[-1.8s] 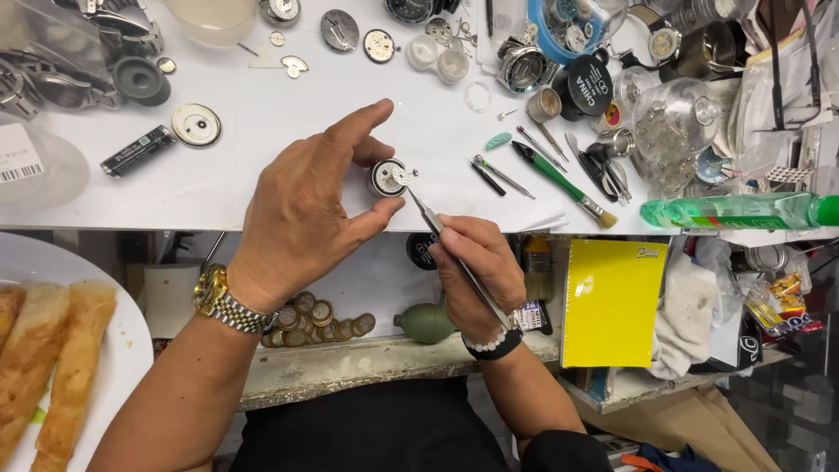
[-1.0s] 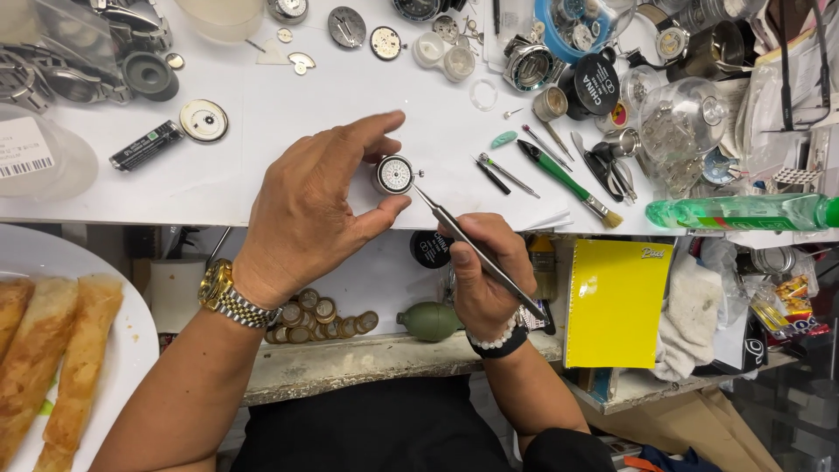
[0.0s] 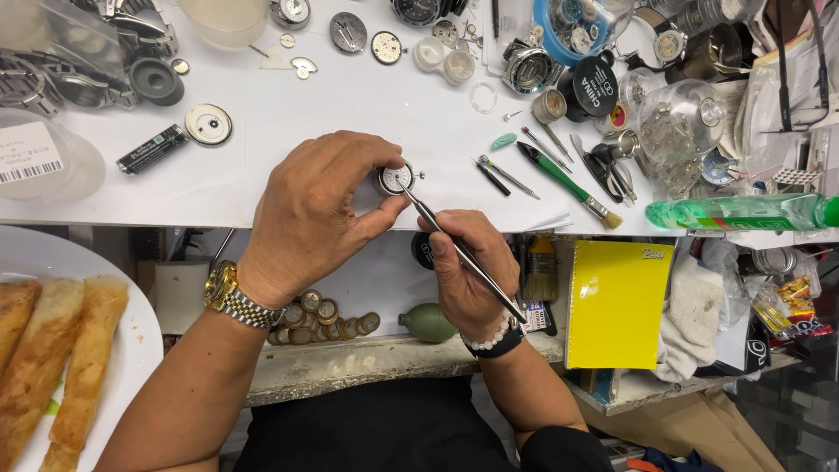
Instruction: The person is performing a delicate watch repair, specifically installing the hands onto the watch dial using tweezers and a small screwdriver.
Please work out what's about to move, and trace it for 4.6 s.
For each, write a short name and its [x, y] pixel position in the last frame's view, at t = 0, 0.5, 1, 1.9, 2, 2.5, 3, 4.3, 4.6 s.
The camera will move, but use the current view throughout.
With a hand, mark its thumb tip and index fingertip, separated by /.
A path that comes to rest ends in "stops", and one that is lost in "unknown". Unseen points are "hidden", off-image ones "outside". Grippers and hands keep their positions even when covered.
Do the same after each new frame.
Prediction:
metal tweezers: [463, 253] [536, 259] [529, 266] [477, 244] [477, 243] [472, 245] [473, 246] [472, 243] [495, 230]
small screwdriver with green band: [509, 177] [509, 177] [497, 170] [361, 154] [361, 153] [360, 157] [361, 157] [361, 158] [346, 143]
left hand: [403, 192]/[394, 163] [415, 206]/[393, 123] [416, 197]/[410, 152] [375, 157]/[376, 150] [375, 157]/[376, 150] [375, 158]/[377, 155] [374, 160]/[376, 157] [375, 157]/[377, 153] [360, 145]/[365, 139]
right hand: [439, 240]/[440, 223] [520, 232]/[530, 199] [509, 193]/[527, 191] [445, 227]/[442, 207] [444, 226]/[441, 206] [435, 226]/[434, 205] [438, 223]/[435, 208] [439, 222]/[438, 207] [464, 205]/[473, 174]

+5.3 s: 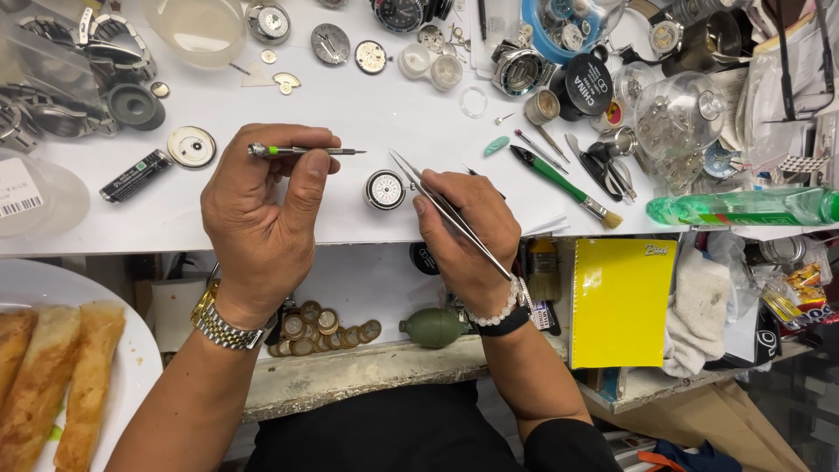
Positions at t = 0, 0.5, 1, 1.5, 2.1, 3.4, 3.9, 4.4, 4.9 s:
metal tweezers: [454, 219] [453, 219] [458, 222] [462, 261] stops
small screwdriver with green band: [305, 151] [305, 152] [306, 154] [312, 159] [315, 160] stops
left hand: [314, 150]/[321, 138] [314, 149]/[322, 140] [315, 151]/[323, 141] [322, 154]/[331, 147] [327, 157]/[332, 151] stops
right hand: [422, 198]/[428, 178] [420, 195]/[424, 178] [426, 194]/[430, 177] [432, 240]/[437, 224] stops

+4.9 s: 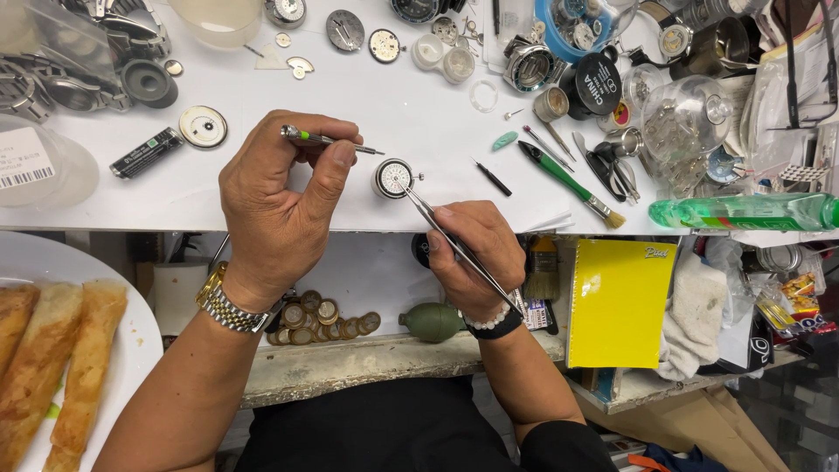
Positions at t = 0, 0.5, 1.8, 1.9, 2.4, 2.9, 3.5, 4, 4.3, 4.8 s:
metal tweezers: [463, 250] [461, 253] [634, 258] [578, 207] [566, 200] stops
small screwdriver with green band: [332, 142] [333, 143] [317, 176] [339, 230] [466, 286] [539, 188] [531, 210] stops
watch movement with white disc and black rim: [395, 177] [395, 177] [395, 177] [395, 177] [395, 177] [398, 181] [401, 202] stops
left hand: [343, 142]/[347, 135] [344, 142]/[349, 134] [332, 177]/[336, 160] [373, 227]/[370, 211] [488, 302]/[487, 290] [414, 206]/[382, 101] [417, 225]/[394, 108] [414, 226]/[397, 126] stops
right hand: [433, 230]/[440, 214] [432, 231]/[438, 214] [610, 228]/[605, 219] [558, 199]/[568, 180] [463, 290]/[471, 286] [537, 211]/[551, 198] [428, 212]/[428, 206] [429, 215]/[437, 202] [433, 206]/[432, 216] [432, 207]/[427, 210]

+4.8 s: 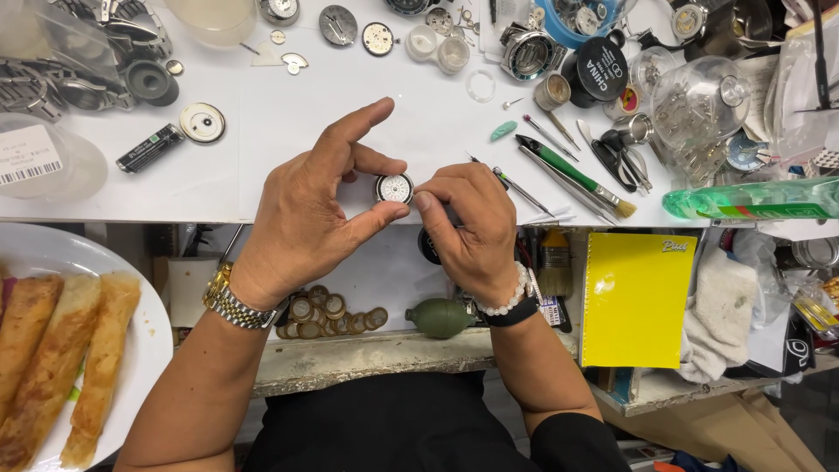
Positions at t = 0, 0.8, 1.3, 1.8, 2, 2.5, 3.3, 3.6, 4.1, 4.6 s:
left hand: [407, 211]/[381, 109] [407, 213]/[380, 112] [407, 208]/[382, 114] [404, 196]/[376, 78] [408, 199]/[381, 88] [408, 199]/[367, 89] [405, 210]/[378, 98] [407, 207]/[370, 97] [411, 211]/[380, 102] [408, 214]/[381, 104]
right hand: [422, 193]/[418, 197] [417, 198]/[420, 192] [427, 195]/[425, 188] [428, 183]/[428, 175] [426, 184]/[427, 178] [425, 192]/[425, 179] [418, 197]/[424, 187] [422, 199]/[431, 178] [425, 196]/[428, 185] [420, 199]/[424, 190]

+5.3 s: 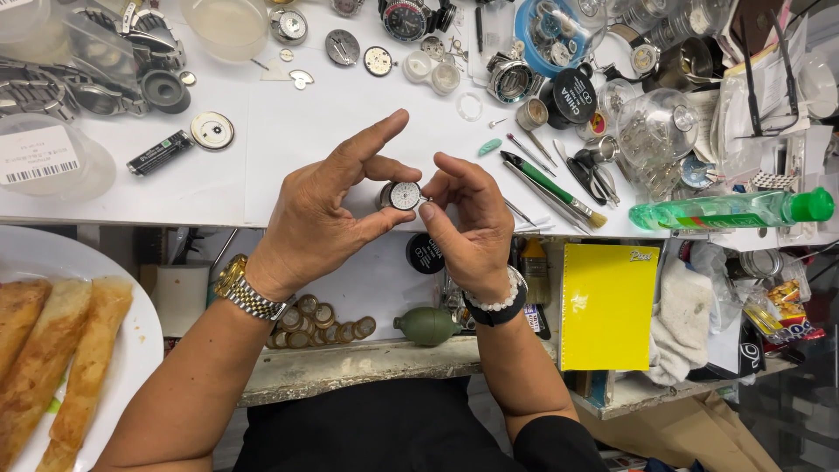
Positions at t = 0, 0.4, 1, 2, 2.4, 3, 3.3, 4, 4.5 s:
right hand: [424, 205]/[443, 160] [426, 204]/[443, 163] [438, 192]/[434, 162] [432, 203]/[445, 155] [437, 195]/[434, 160] [428, 201]/[440, 160] [445, 191]/[436, 161] [429, 199]/[440, 160] [431, 200]/[439, 161]

